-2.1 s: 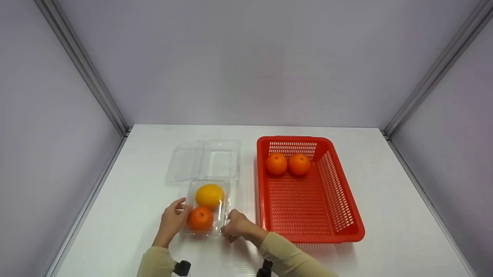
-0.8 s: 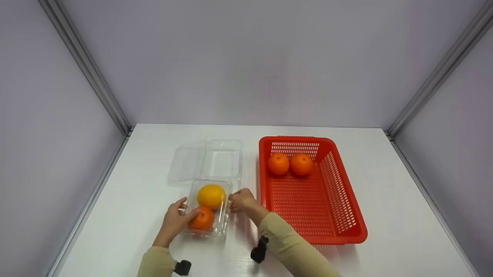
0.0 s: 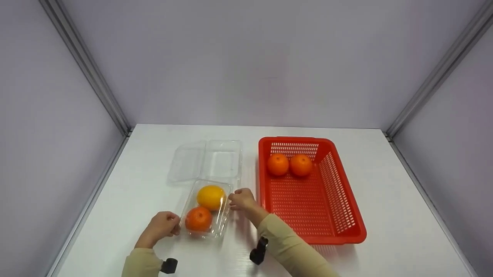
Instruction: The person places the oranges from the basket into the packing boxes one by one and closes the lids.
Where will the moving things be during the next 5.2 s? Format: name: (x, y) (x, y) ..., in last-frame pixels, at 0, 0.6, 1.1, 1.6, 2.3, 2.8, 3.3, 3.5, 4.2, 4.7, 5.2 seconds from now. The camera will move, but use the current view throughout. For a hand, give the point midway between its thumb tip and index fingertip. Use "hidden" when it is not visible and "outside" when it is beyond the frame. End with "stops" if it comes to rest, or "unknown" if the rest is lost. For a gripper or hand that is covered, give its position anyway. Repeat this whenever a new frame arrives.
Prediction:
left hand: (181, 219) (176, 211) (175, 216) (171, 209) (170, 205) (171, 206) stops
right hand: (233, 194) (232, 199) (234, 195) (232, 199) (231, 209) (232, 210) (232, 209) (230, 210) (232, 211) (234, 211) (229, 202)

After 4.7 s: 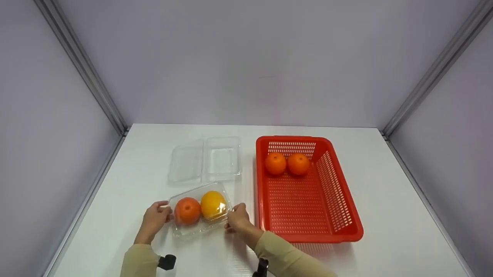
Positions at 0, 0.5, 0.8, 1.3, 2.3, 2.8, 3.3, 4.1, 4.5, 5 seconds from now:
clear plastic box holding two fruits: (201, 209) (201, 209) (201, 210) (207, 214) (217, 216) (222, 211) stops
left hand: (171, 203) (171, 204) (172, 203) (181, 200) (190, 199) (194, 186) (214, 174) (223, 176) (224, 181) (226, 183)
right hand: (232, 210) (226, 202) (226, 203) (240, 195) (260, 207) (261, 208) (260, 207) (261, 206) (278, 199) (304, 188)

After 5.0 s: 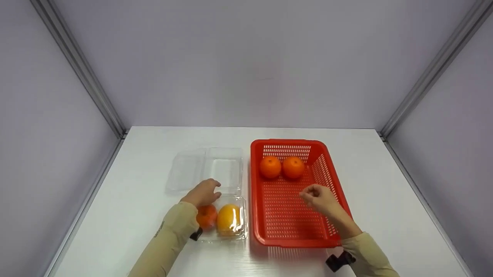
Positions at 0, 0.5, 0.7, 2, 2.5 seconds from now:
left hand: (221, 189) (228, 187) (231, 186) (250, 177) (264, 172)
right hand: (300, 192) (323, 193) (332, 194) (340, 196) (338, 197)

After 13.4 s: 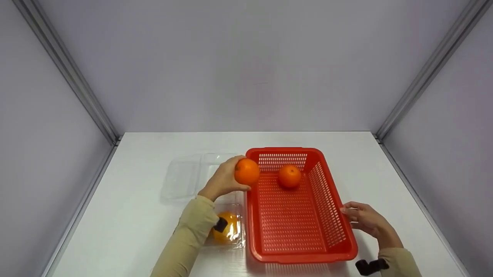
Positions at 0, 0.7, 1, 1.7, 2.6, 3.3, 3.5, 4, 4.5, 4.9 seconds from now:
orange: (246, 172) (235, 172) (233, 172) (226, 173) (224, 170) stops
left hand: (250, 172) (239, 171) (236, 172) (230, 172) (227, 169) (224, 169) stops

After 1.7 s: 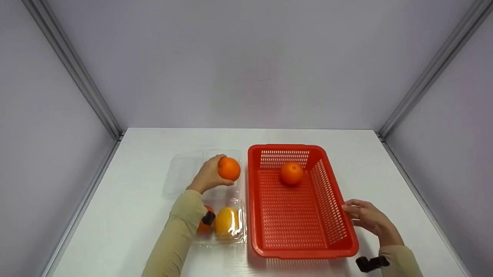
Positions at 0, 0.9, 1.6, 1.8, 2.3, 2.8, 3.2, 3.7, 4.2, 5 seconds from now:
left hand: (232, 168) (228, 165) (226, 165) (224, 167) (223, 168) (223, 170) (224, 167) (221, 165) (219, 162) (225, 156)

